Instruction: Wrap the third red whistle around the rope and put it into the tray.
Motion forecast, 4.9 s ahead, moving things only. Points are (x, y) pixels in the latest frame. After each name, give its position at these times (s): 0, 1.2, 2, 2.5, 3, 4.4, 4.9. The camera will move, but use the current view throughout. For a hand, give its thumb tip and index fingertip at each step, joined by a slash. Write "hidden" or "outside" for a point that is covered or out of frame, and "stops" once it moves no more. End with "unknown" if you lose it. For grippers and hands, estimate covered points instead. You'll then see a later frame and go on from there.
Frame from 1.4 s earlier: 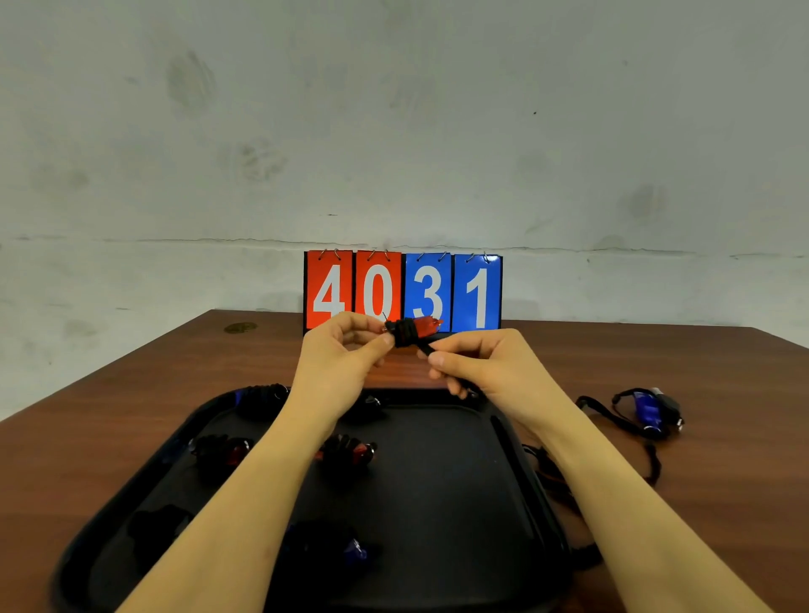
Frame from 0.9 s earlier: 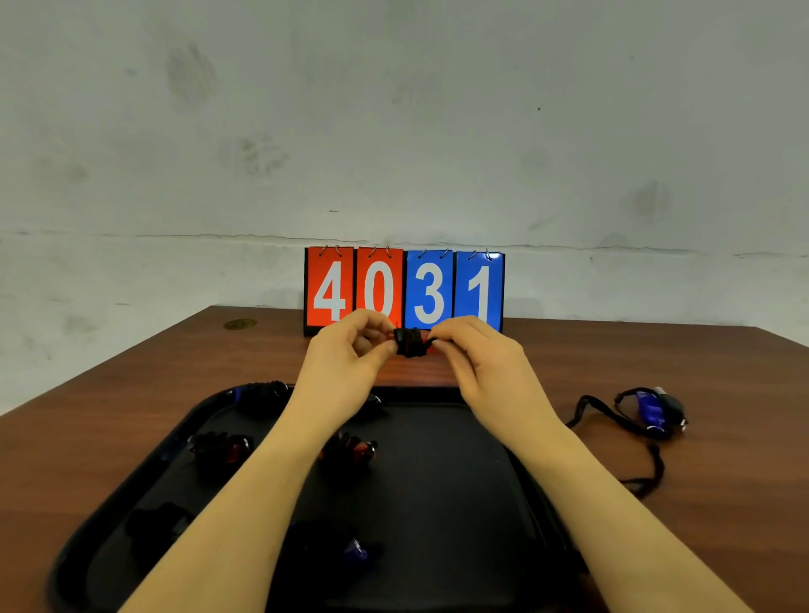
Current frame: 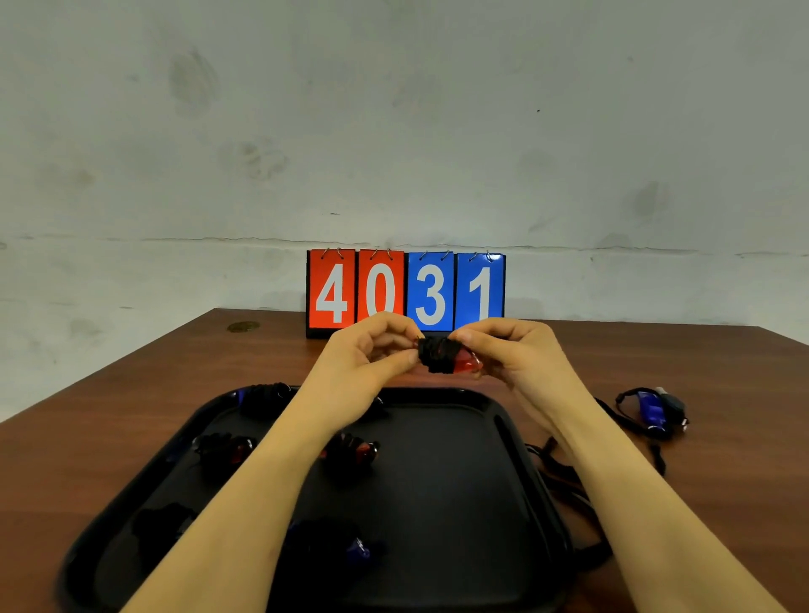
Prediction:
red whistle with black cord: (447, 356) (424, 342) (413, 335) (417, 341) (417, 338) (423, 349) (417, 347)
left hand: (418, 353)/(427, 336) (436, 354)/(438, 299) (423, 347)/(427, 310) (427, 353)/(435, 320) (425, 349)/(434, 316) (440, 358)/(436, 334) (435, 351)/(427, 327)
right hand: (457, 335)/(451, 338) (441, 340)/(436, 319) (427, 340)/(434, 326) (433, 338)/(438, 319) (443, 330)/(435, 314) (433, 350)/(441, 351) (432, 347)/(429, 348)

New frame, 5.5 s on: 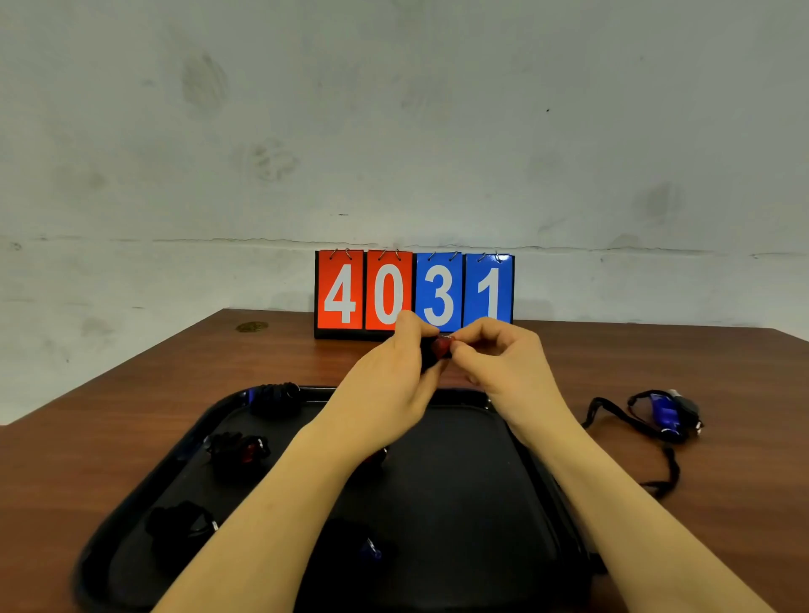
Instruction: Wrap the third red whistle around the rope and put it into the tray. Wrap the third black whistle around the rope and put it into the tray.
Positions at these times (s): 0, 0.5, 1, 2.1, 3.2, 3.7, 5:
red whistle with black cord: (434, 349) (431, 350) (430, 351) (461, 404) stops
black whistle with black cord: (688, 412) (688, 412) (688, 412) (688, 412) (688, 412) (688, 412) (444, 388)
left hand: (450, 361)/(437, 323) (446, 358)/(439, 331) (447, 361)/(444, 333) (459, 414)/(455, 386) (546, 420)/(542, 405) (639, 479)/(616, 460) (464, 385)/(466, 344)
right hand: (446, 342)/(446, 343) (455, 341)/(454, 346) (455, 338)/(456, 342) (476, 393)/(478, 398) (595, 421)/(572, 422) (656, 478)/(652, 473) (533, 331)/(514, 340)

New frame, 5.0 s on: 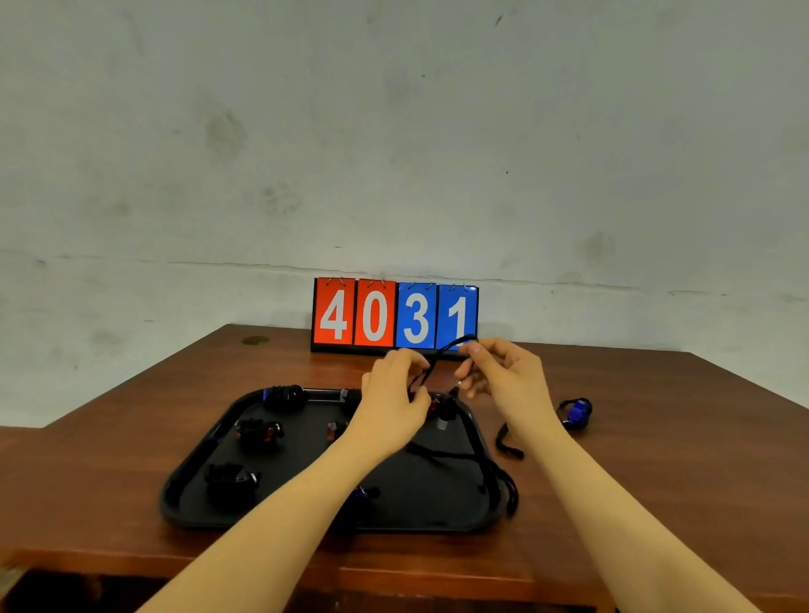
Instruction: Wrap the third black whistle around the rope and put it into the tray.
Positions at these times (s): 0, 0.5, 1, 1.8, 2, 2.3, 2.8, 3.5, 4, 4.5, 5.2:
black whistle with black cord: (415, 389) (434, 384) (421, 361) (400, 351) (401, 349) (398, 356) (413, 362) (399, 361) (413, 387) (429, 401) (402, 352)
left hand: (426, 382)/(428, 354) (451, 388)/(448, 364) (429, 361)/(432, 340) (393, 351)/(398, 323) (385, 352)/(394, 322) (386, 353)/(387, 341) (396, 363)/(399, 357) (386, 363)/(387, 355) (399, 379)/(404, 363) (409, 391)/(413, 380) (386, 359)/(381, 351)
right hand: (471, 346)/(458, 352) (478, 341)/(465, 344) (451, 372)/(434, 363) (436, 350)/(424, 350) (441, 350)/(426, 346) (448, 348)/(444, 349) (430, 358)/(437, 363) (389, 387)/(382, 381) (409, 368)/(400, 361) (419, 361)/(419, 354) (400, 376)/(396, 383)

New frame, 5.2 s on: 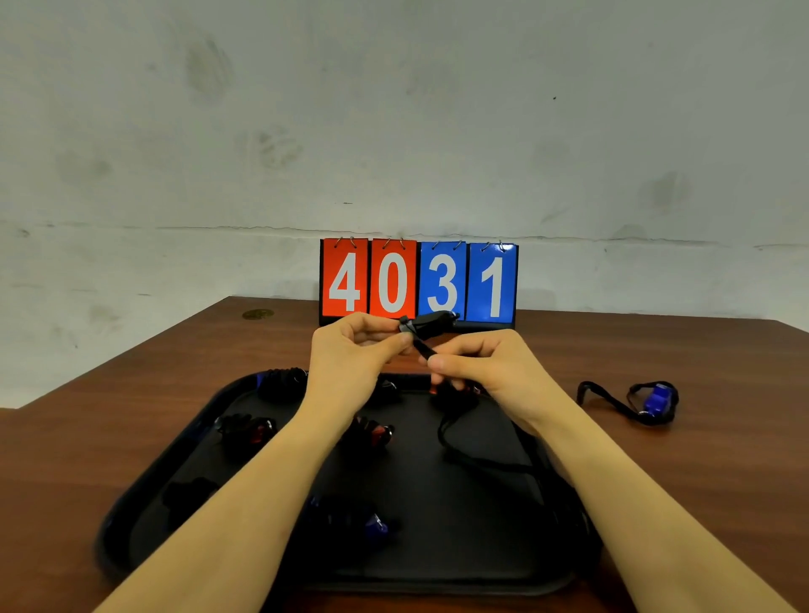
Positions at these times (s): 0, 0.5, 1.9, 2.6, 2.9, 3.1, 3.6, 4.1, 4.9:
black whistle with black cord: (429, 325) (427, 340) (423, 321) (418, 338) (437, 355) (445, 361) (447, 340) (418, 328) (432, 348)
left hand: (409, 336)/(401, 325) (410, 346)/(407, 335) (401, 330)/(398, 319) (400, 337)/(403, 328) (417, 350)/(421, 336) (422, 356)/(429, 345) (421, 344)/(425, 332) (399, 332)/(397, 325) (412, 347)/(413, 336)
right hand: (429, 359)/(423, 368) (445, 335)/(436, 330) (430, 356)/(424, 356) (442, 337)/(431, 327) (446, 332)/(442, 321) (453, 333)/(447, 323) (456, 336)/(448, 333) (427, 357)/(418, 364) (451, 325)/(443, 319)

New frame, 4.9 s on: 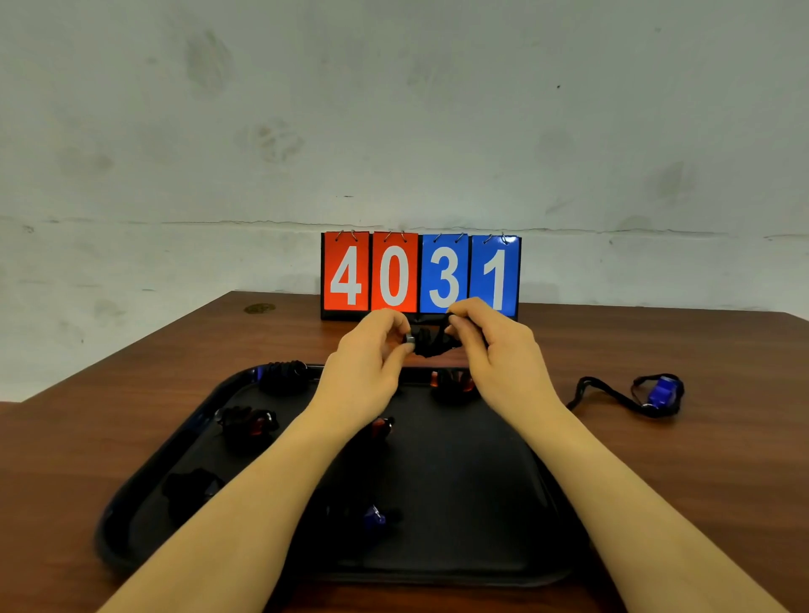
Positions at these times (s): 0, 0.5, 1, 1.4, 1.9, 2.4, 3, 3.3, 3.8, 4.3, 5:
black whistle with black cord: (432, 340) (450, 354) (437, 327) (417, 320) (422, 332) (438, 341) (443, 329) (429, 315) (436, 324) (419, 338) (413, 336)
left hand: (413, 339)/(414, 328) (428, 350)/(432, 342) (418, 334)/(417, 327) (401, 324)/(396, 319) (403, 333)/(404, 325) (414, 341)/(420, 333) (418, 333)/(420, 324) (407, 325)/(408, 313) (425, 319)/(414, 290) (439, 346)/(433, 312) (431, 343)/(431, 315)
right hand: (452, 316)/(444, 311) (458, 321)/(451, 317) (446, 339)/(437, 345) (433, 345)/(421, 346) (444, 325)/(437, 317) (456, 327)/(450, 318) (458, 324)/(451, 313) (449, 326)/(440, 315) (449, 325)/(437, 317) (440, 332)/(437, 332) (436, 339)/(432, 322)

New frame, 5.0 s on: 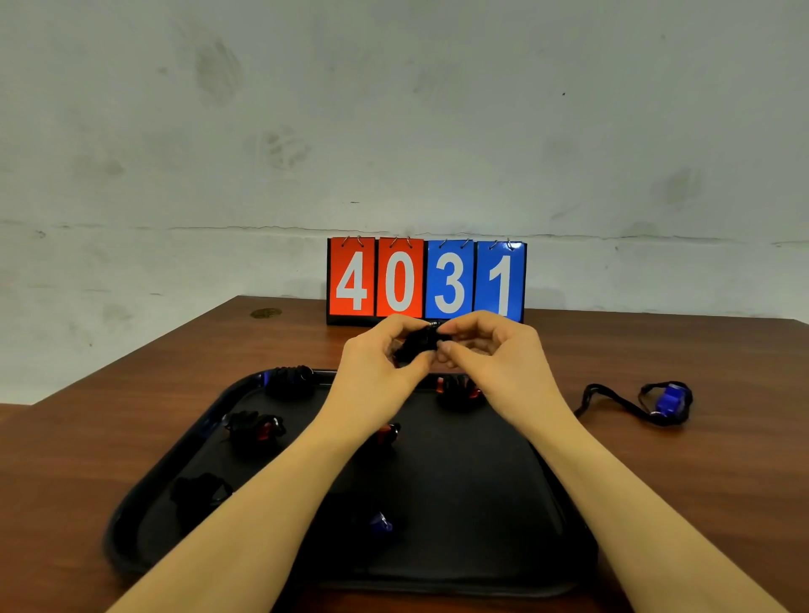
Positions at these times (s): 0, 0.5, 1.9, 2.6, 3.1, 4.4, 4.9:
black whistle with black cord: (420, 343) (421, 345) (424, 353) (427, 358) (433, 367) (438, 370) (426, 362)
left hand: (437, 349)/(437, 322) (437, 352)/(443, 324) (447, 365)/(445, 337) (440, 363)/(439, 336) (447, 373)/(449, 341) (450, 379)/(453, 348) (442, 363)/(441, 334)
right hand: (442, 345)/(438, 328) (456, 333)/(447, 323) (443, 346)/(448, 340) (445, 352)/(440, 345) (448, 375)/(445, 367) (446, 375)/(455, 371) (444, 358)/(443, 353)

